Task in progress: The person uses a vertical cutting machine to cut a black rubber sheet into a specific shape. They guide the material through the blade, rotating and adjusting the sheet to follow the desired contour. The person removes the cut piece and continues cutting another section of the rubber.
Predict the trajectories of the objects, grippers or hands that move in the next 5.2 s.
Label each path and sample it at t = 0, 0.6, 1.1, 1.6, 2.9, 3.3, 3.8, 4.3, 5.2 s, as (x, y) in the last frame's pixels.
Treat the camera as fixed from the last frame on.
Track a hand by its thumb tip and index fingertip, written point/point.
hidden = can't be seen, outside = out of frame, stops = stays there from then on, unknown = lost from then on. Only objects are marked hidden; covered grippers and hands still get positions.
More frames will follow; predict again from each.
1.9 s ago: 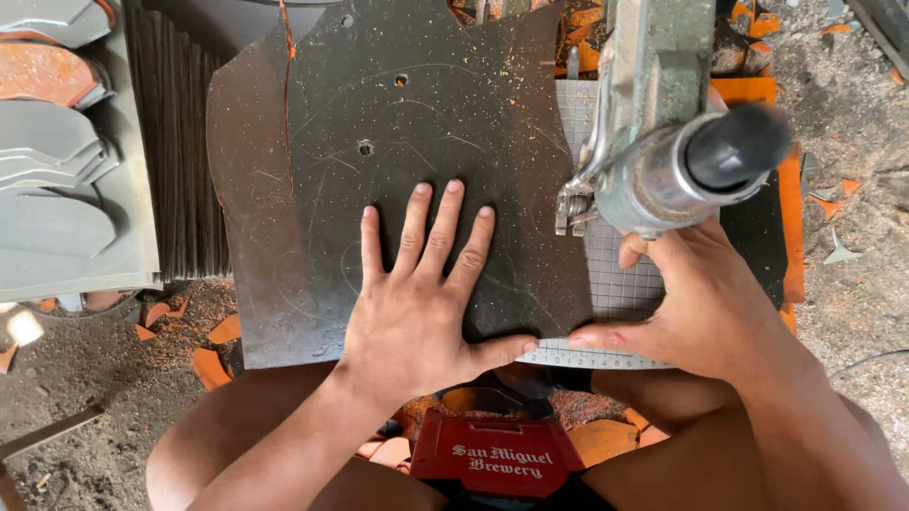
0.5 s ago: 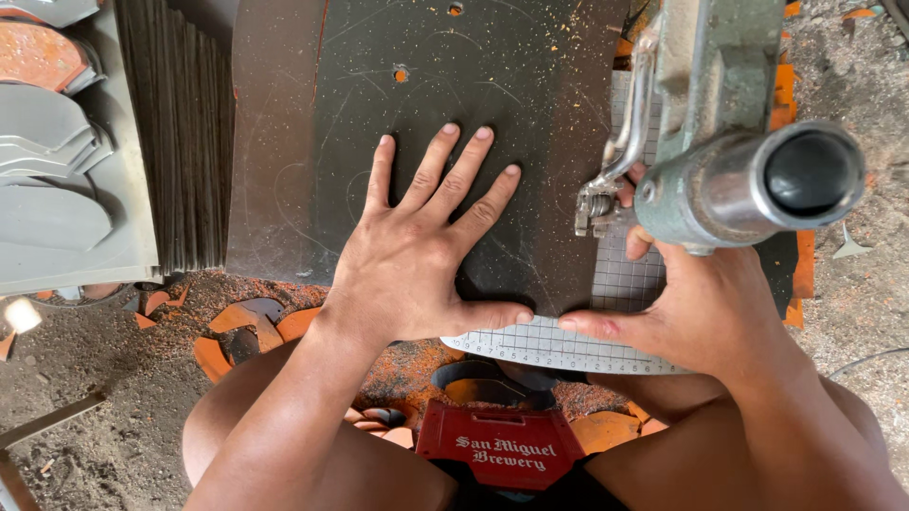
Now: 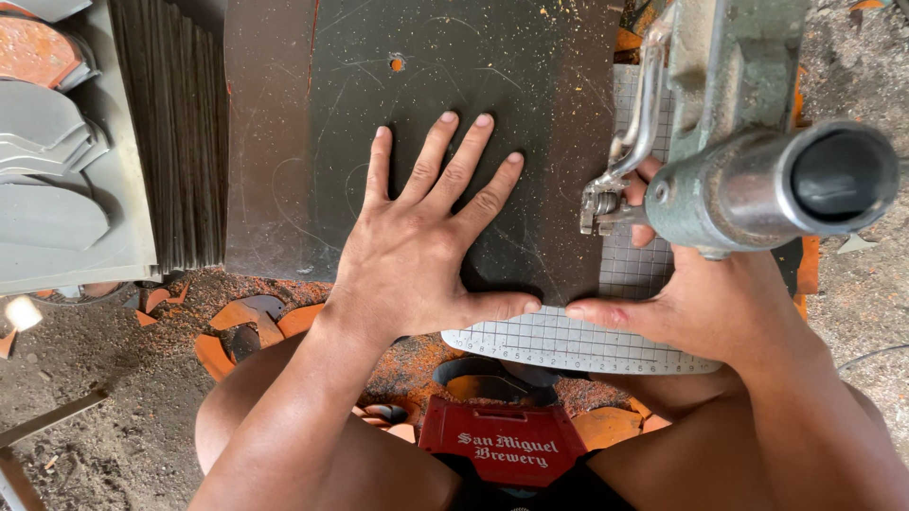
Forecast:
large black rubber sheet: (423, 99) (422, 92) (424, 80) (425, 73) (393, 83) (372, 148) (374, 182) (379, 174) (369, 176)
left hand: (534, 312)/(510, 159) (533, 300)/(513, 146) (532, 285)/(516, 134) (531, 278)/(519, 126) (547, 275)/(504, 132) (569, 272)/(502, 160) (545, 317)/(545, 214) (530, 318)/(547, 235) (542, 306)/(550, 230)
right hand: (577, 322)/(633, 173) (572, 308)/(628, 180) (577, 294)/(642, 201) (576, 280)/(639, 206) (595, 267)/(631, 156) (608, 273)/(656, 182) (610, 273)/(647, 214) (602, 286)/(643, 202) (610, 275)/(651, 182)

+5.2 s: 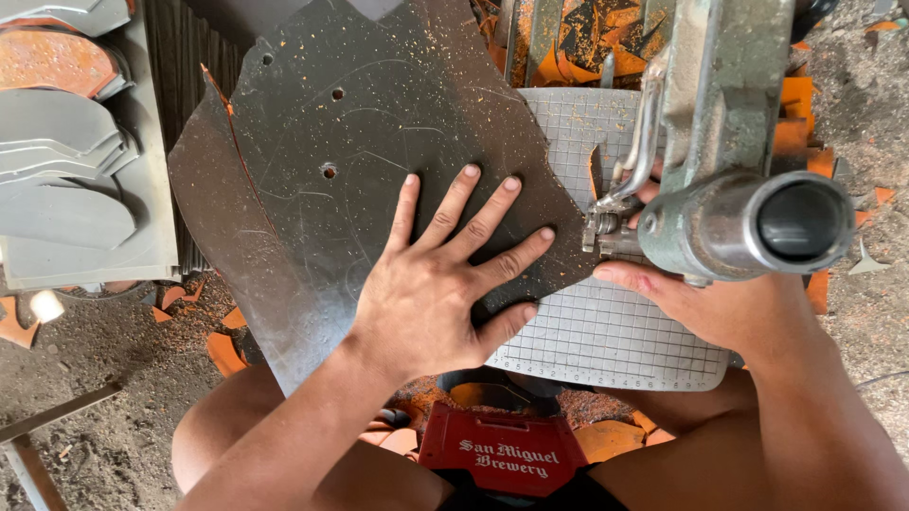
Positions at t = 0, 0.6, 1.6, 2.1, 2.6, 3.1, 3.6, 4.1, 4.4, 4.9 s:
large black rubber sheet: (376, 189) (374, 241) (375, 279) (373, 275) (380, 288) (399, 361) (592, 482) (633, 470) stops
left hand: (538, 315)/(547, 242) (563, 306)/(558, 237) (574, 297)/(561, 228) (575, 285)/(561, 219) (568, 259)/(549, 190) (584, 308)/(541, 234) (576, 408)/(556, 318) (599, 384)/(569, 297) (602, 382)/(573, 292) (602, 374)/(575, 287)
right hand: (604, 286)/(643, 198) (613, 277)/(644, 210) (615, 295)/(623, 256) (613, 294)/(623, 251) (636, 319)/(669, 282) (508, 478)/(494, 451) (736, 423)/(759, 411) (759, 378)/(774, 392) (763, 371)/(768, 380) (767, 371)/(761, 379)

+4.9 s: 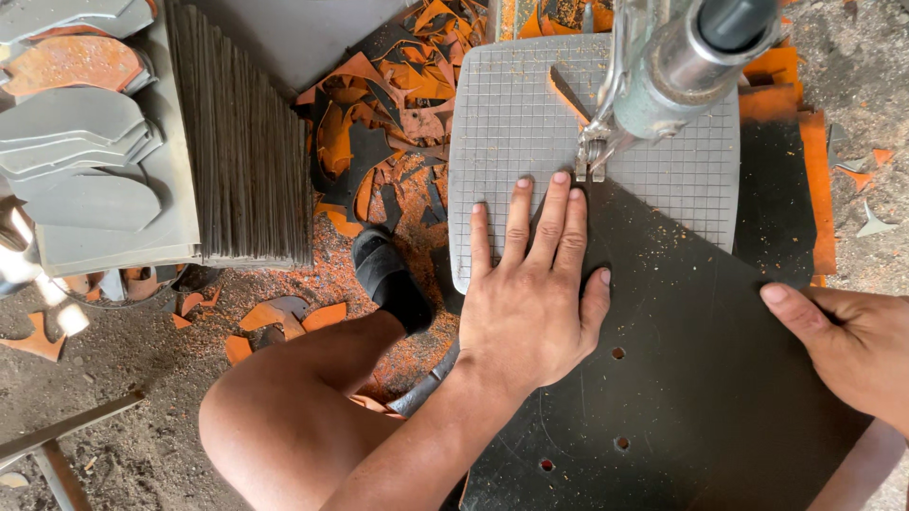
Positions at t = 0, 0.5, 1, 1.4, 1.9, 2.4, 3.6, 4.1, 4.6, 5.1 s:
large black rubber sheet: (646, 392) (642, 389) (652, 394) (650, 372) (654, 357) (657, 346) (663, 312) (682, 284) (700, 260) (711, 253)
left hand: (600, 274)/(569, 191) (589, 260)/(559, 193) (535, 340)/(522, 273) (531, 297)/(521, 238) (538, 259)/(525, 197) (544, 233)/(536, 171) (535, 175)/(546, 105) (542, 159)/(538, 97) (543, 156)/(533, 93) (564, 350)/(546, 279)
right hand: (766, 293)/(763, 312) (762, 282)/(799, 309) (725, 267)/(771, 293) (720, 242)/(772, 269) (718, 220)/(770, 239) (727, 205)/(777, 240) (725, 162)/(782, 199) (728, 127)/(756, 124) (717, 127)/(752, 86) (580, 455)/(600, 325)

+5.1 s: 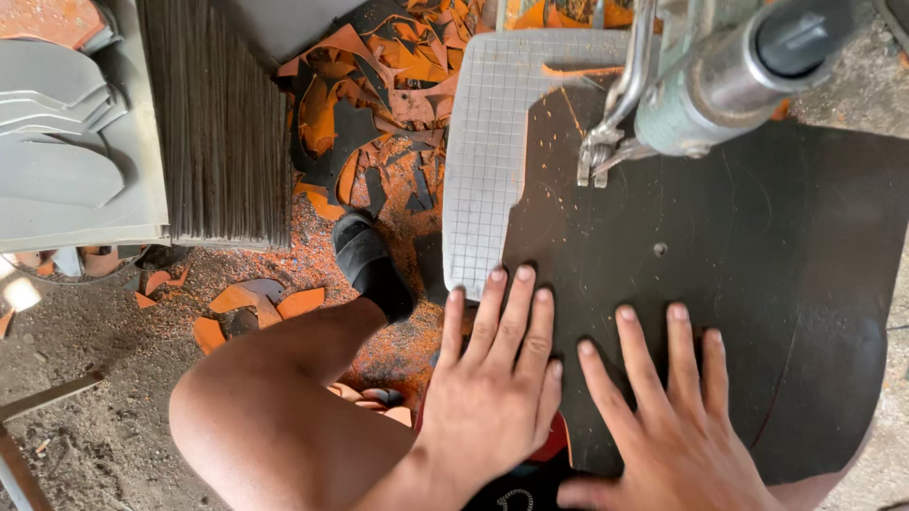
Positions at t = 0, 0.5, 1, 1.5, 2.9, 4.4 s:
large black rubber sheet: (706, 277) (697, 273) (702, 247) (701, 224) (700, 170) (662, 113)
left hand: (552, 366)/(538, 293) (551, 349)/(533, 281) (563, 340)/(544, 266) (571, 321)/(551, 249) (609, 281)/(572, 216) (574, 272)/(528, 208)
right hand: (561, 467)/(589, 340) (591, 463)/(586, 339) (600, 450)/(598, 323) (620, 433)/(605, 310) (641, 380)/(621, 259) (626, 260)/(647, 194)

